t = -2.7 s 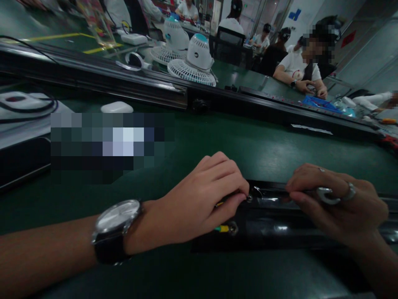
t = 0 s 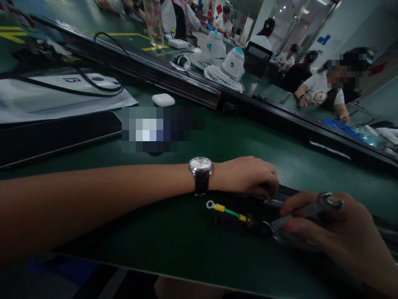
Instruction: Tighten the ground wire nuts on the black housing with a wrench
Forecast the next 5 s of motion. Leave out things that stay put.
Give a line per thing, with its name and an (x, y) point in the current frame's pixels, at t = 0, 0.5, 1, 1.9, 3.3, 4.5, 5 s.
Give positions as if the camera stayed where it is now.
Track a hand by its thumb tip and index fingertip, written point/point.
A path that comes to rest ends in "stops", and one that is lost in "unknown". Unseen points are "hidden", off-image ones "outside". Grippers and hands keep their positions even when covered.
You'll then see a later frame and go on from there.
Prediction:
silver open-end wrench: (297, 216) (290, 213) (288, 220) (290, 226) (298, 223) (304, 228) (299, 226)
left hand: (268, 199)/(274, 200) (268, 198)/(272, 199) (268, 198)/(272, 198) (268, 197)/(272, 201) (271, 200)/(283, 198) (269, 197)/(301, 181) (272, 199)/(290, 190)
right hand: (283, 224)/(285, 225) (268, 221)/(278, 219) (268, 229)/(273, 224) (272, 230)/(277, 229) (280, 230)/(279, 226) (295, 231)/(287, 228) (283, 235)/(285, 231)

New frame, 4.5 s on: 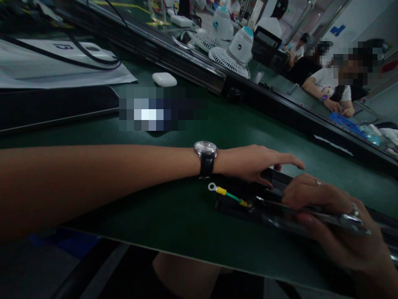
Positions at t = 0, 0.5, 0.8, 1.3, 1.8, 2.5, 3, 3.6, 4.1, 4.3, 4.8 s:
silver open-end wrench: (305, 213) (299, 212) (301, 200) (295, 212) (305, 206) (305, 217) (296, 209) (300, 211) (304, 212) (301, 209) (303, 217)
left hand: (269, 185)/(303, 170) (272, 187)/(291, 179) (271, 187)/(291, 180) (271, 186)/(291, 178) (271, 187)/(291, 180) (274, 192)/(292, 180) (269, 185)/(291, 178) (275, 191)/(291, 178) (273, 190)/(292, 178) (275, 191)/(291, 177) (269, 187)/(292, 177)
right hand: (295, 217)/(288, 212) (282, 220)/(285, 216) (281, 204)/(287, 204) (274, 214)/(279, 213) (288, 214)/(290, 208) (290, 224)/(286, 220) (279, 217)/(281, 211) (282, 218)/(283, 213) (291, 218)/(287, 216) (285, 216)/(287, 209) (288, 223)/(284, 222)

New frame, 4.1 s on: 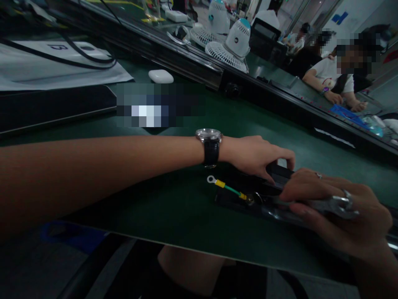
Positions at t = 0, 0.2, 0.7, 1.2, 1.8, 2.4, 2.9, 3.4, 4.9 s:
silver open-end wrench: (302, 203) (300, 200) (301, 209) (299, 203) (301, 209) (298, 203) (297, 200) (302, 203) (296, 208)
left hand: (273, 184)/(291, 171) (275, 184)/(290, 170) (269, 181)/(292, 171) (272, 175)/(292, 172) (274, 183)/(296, 174) (269, 182)/(296, 175) (269, 181)/(270, 182) stops
right hand: (290, 210)/(286, 207) (283, 208)/(285, 201) (287, 215)/(283, 213) (282, 210)/(286, 205) (289, 213)/(285, 214) (279, 208)/(280, 204) (275, 209)/(276, 203) (281, 211)/(282, 205) (285, 214)/(279, 212)

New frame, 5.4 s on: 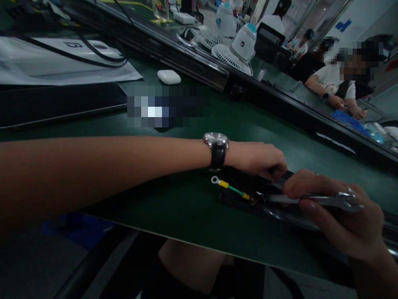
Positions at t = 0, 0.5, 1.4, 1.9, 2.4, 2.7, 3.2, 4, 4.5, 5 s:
silver open-end wrench: (305, 200) (298, 203) (300, 197) (309, 198) (298, 204) (295, 207) (301, 200) (297, 199) (295, 206) (296, 206)
right hand: (297, 204)/(290, 201) (285, 210)/(286, 204) (295, 205)/(288, 203) (301, 206)/(300, 199) (286, 214)/(288, 205) (289, 213)/(287, 212) (292, 210)/(295, 203) (297, 208)/(293, 205) (284, 215)/(289, 207) (292, 212)/(290, 210)

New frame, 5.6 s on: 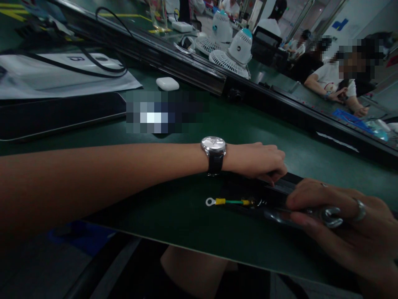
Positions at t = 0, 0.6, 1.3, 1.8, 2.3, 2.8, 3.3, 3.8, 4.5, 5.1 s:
silver open-end wrench: (298, 210) (298, 209) (304, 209) (298, 204) (299, 209) (300, 214) (300, 211) (305, 213) (316, 207) (310, 199)
right hand: (289, 219)/(291, 214) (295, 216)/(292, 217) (301, 218)/(299, 213) (301, 212)/(295, 210) unknown

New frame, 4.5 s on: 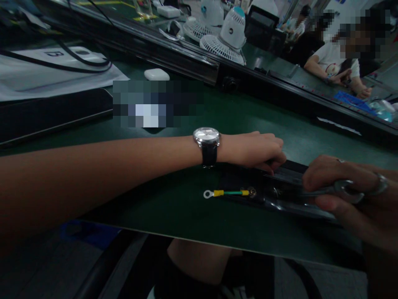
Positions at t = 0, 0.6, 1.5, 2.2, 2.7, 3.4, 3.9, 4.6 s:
silver open-end wrench: (315, 193) (308, 185) (296, 195) (294, 188) (306, 181) (295, 190) (307, 183) (298, 189)
left hand: (269, 172)/(270, 173) (270, 171)/(270, 172) (270, 173)/(271, 172) (269, 169)/(274, 174) (248, 153)/(265, 156) (249, 154)/(267, 159) stops
right hand: (306, 198)/(307, 196) (284, 197)/(288, 190) (278, 202)/(279, 198) (289, 197)/(275, 198) (290, 189)/(289, 187) (283, 198)/(278, 195) (291, 193)/(287, 186) (281, 201)/(282, 192)

